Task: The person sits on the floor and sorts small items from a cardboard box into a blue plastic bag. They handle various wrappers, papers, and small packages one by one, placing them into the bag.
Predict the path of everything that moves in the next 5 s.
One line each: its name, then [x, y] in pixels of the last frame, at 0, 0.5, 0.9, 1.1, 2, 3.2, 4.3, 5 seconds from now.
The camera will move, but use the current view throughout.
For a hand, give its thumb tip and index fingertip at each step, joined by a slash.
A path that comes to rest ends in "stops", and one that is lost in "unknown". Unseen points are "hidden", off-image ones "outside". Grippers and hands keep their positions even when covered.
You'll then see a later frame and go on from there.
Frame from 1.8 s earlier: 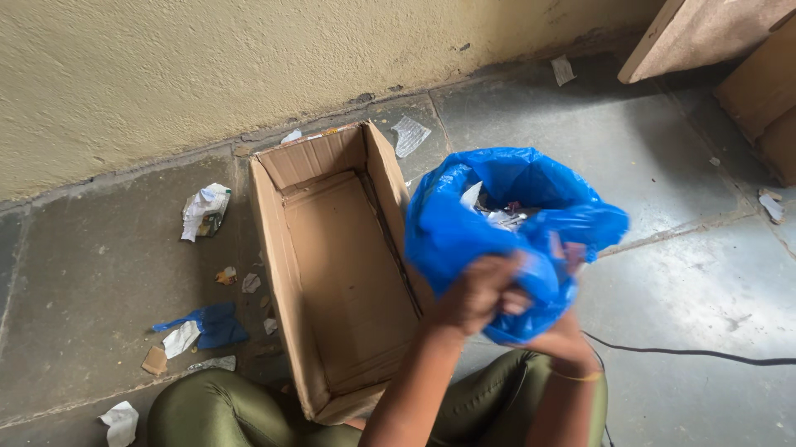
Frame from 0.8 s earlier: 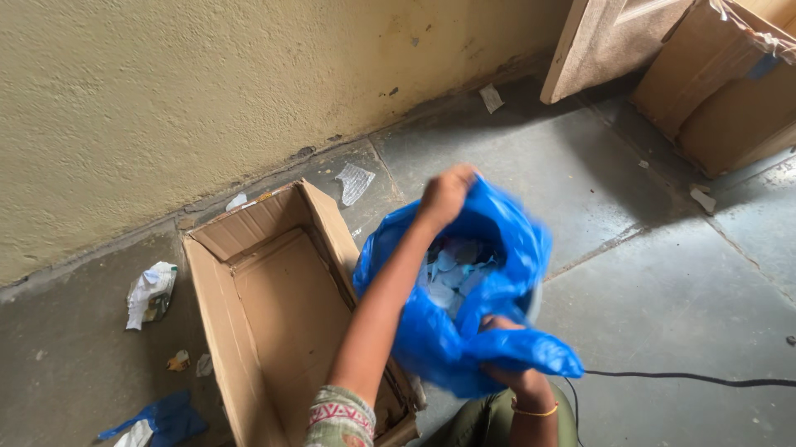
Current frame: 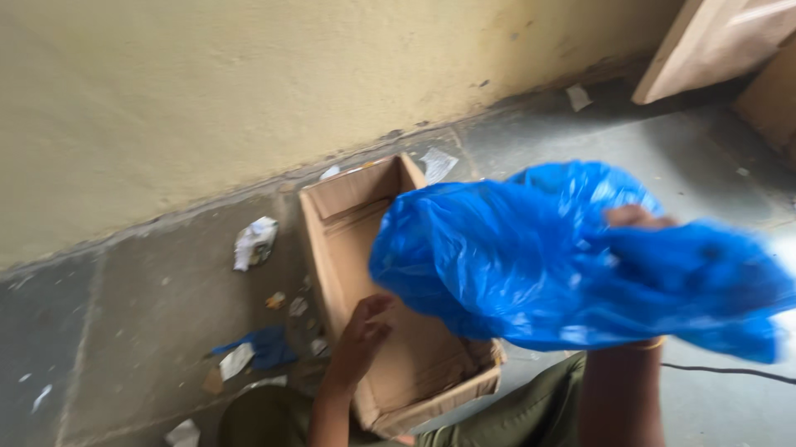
blue plastic bag: [547, 261] [391, 258] [393, 340] [380, 331] [404, 295] [351, 362] [426, 208] [436, 251]
left hand: [394, 321]/[395, 301] [363, 351]/[364, 332] [346, 360]/[338, 341] [380, 396]/[376, 357] [355, 257]/[353, 256] [314, 235]/[313, 215] [348, 325]/[306, 297] [363, 375]/[357, 370]
right hand: [551, 290]/[552, 266] [448, 203]/[453, 181] [413, 287]/[422, 271] [430, 370]/[426, 333] [422, 206]/[417, 211] [378, 283]/[361, 241] [533, 63]/[531, 86] [479, 138]/[491, 155]

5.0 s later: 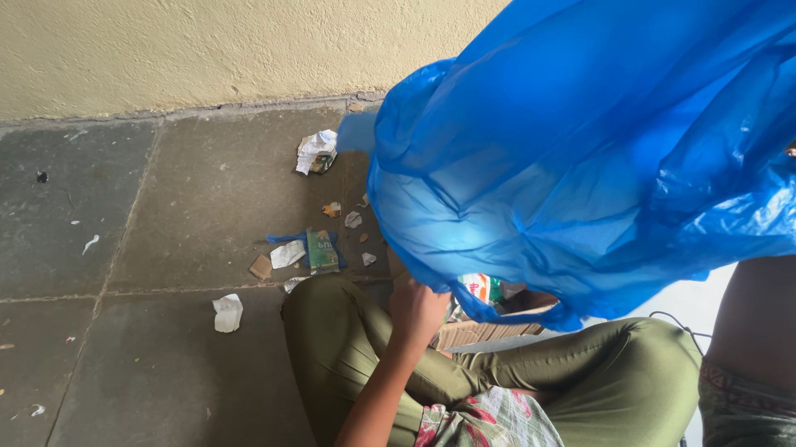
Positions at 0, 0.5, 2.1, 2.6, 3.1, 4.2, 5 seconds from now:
blue plastic bag: [572, 174] [535, 186] [617, 174] [606, 210] [695, 189] [643, 207] [623, 235]
left hand: [448, 282]/[440, 278] [468, 242]/[467, 239] [475, 204]/[435, 173] [551, 193]/[529, 140] [482, 140]/[494, 91] [581, 142]/[573, 139] [556, 157]/[541, 163]
right hand: [673, 65]/[669, 89] [656, 74]/[665, 96] [764, 169]/[778, 165] [631, 259]/[649, 179] outside [696, 191]/[712, 173] [745, 251]/[727, 251]

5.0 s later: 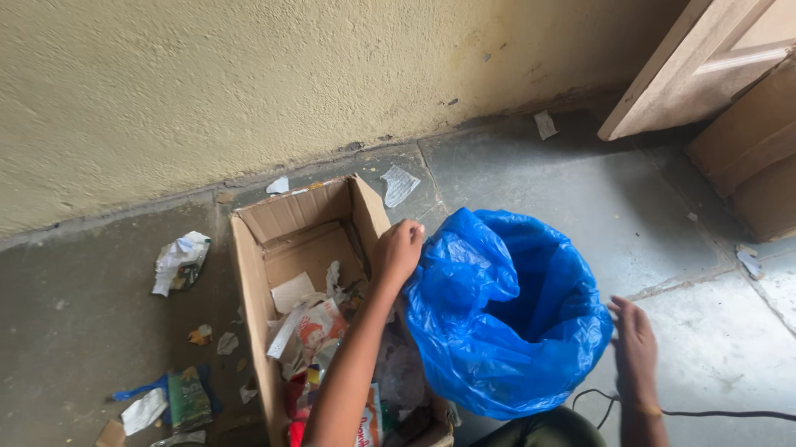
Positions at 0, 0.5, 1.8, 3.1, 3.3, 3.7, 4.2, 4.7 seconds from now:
blue plastic bag: [507, 310] [509, 315] [503, 303] [508, 284] [513, 288] [502, 297] [519, 299] [505, 306]
left hand: [423, 231]/[413, 233] [436, 347]/[433, 345] [448, 289]/[448, 288] [441, 277]/[437, 284] [442, 284]/[433, 281] [444, 380]/[432, 365] [387, 414]/[384, 411] [363, 445]/[354, 431]
right hand: [629, 307]/[616, 300] [571, 346]/[568, 343] [602, 281]/[584, 295] [541, 307]/[547, 306] [574, 306]/[582, 306] [518, 280]/[517, 254] [481, 305]/[480, 298] [494, 340]/[486, 320]

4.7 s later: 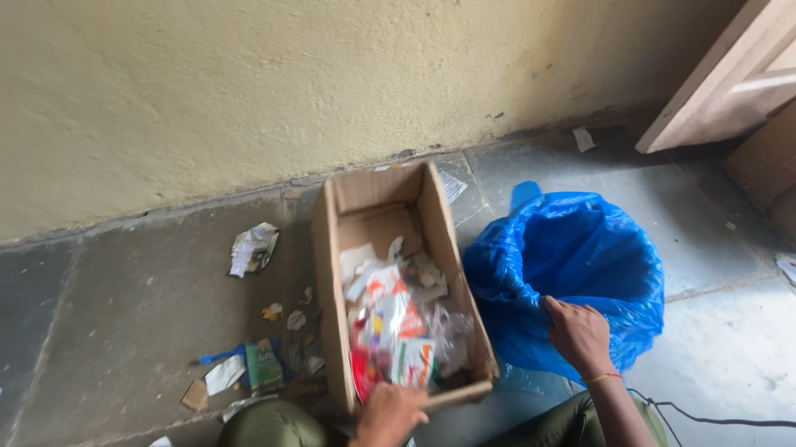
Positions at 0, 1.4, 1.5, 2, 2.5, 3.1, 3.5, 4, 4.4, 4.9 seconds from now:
blue plastic bag: [572, 279] [534, 294] stops
open cardboard box: [400, 288] [387, 297] [390, 296] [395, 300] [390, 300] [395, 302] [391, 303] [390, 302] [395, 302] [397, 300]
white, green and orange snack wrapper: [412, 363] [409, 357] [438, 334] [521, 314] stops
clear bubble wrap: [448, 335] [448, 335] [448, 335] [448, 335] [428, 343] [463, 293] [537, 254] [530, 271] [502, 285] [530, 259]
left hand: [427, 416]/[418, 403] [428, 434]/[418, 425] [430, 436]/[418, 422] [429, 436]/[420, 426] [425, 432]/[420, 427] [434, 438]/[421, 427] stops
right hand: [552, 323]/[544, 304] [444, 359]/[433, 338] [473, 340]/[467, 317] [492, 303]/[500, 277] [444, 356]/[436, 338] [523, 314]/[513, 298] [573, 268]/[578, 243] [523, 299]/[514, 278] [517, 280]/[511, 266] [552, 264]/[544, 256]

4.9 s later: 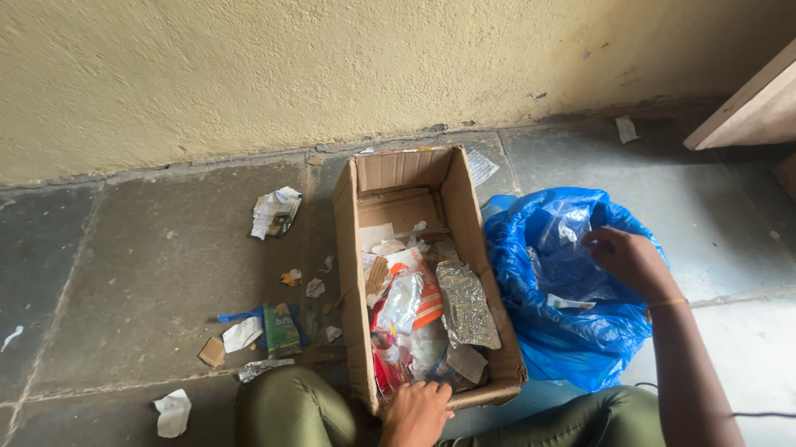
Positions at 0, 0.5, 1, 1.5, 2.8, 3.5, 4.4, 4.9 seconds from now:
clear bubble wrap: [566, 248] [559, 264] [567, 270] [567, 270] [567, 270] [567, 270] hidden hidden
crinkled silver foil piece: [466, 304] [466, 304] [466, 304] [452, 316] [558, 279] [558, 279] hidden hidden
red and silver foil wrapper: [400, 302] [400, 302] [400, 302] [400, 302] [400, 302] [422, 338] [543, 303] [543, 303]
orange and white cartoon packet: [425, 292] [425, 292] [425, 292] [425, 292] [425, 292] [425, 292] [425, 292] [454, 330]
right hand: [587, 256]/[579, 247] [548, 302]/[540, 297] [523, 293]/[524, 273] [458, 346]/[451, 332] [448, 293]/[445, 256] [456, 330]/[445, 311] [499, 298]/[494, 273] [436, 342]/[431, 333]

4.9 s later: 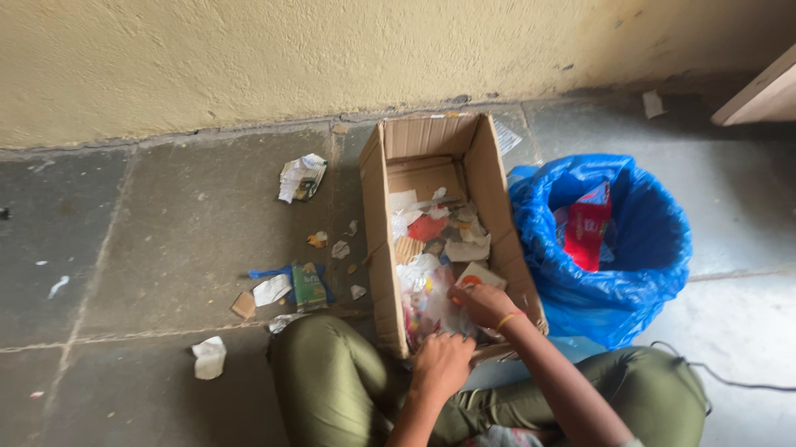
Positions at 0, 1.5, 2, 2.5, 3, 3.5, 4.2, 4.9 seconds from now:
orange and white cartoon packet: [478, 283] [616, 223] stops
white paper piece: hidden [456, 335] [450, 326] [613, 220] [574, 246] stops
red and white wrapper: [435, 298] [435, 298] [435, 298] [435, 298] [435, 298] [438, 297] [472, 294] [471, 258]
left hand: [468, 355]/[464, 350] [455, 334]/[459, 301] [451, 322]/[449, 316] [458, 315]/[444, 323] [457, 317]/[442, 313] [423, 325]/[433, 315] [447, 295]/[448, 288] [438, 281]/[434, 269]
right hand: [456, 301]/[451, 293] [544, 279]/[562, 246] [463, 329]/[456, 316] [627, 234]/[621, 217] [589, 235]/[576, 229] [470, 321]/[454, 315] [472, 304]/[473, 289] [493, 285]/[489, 278]

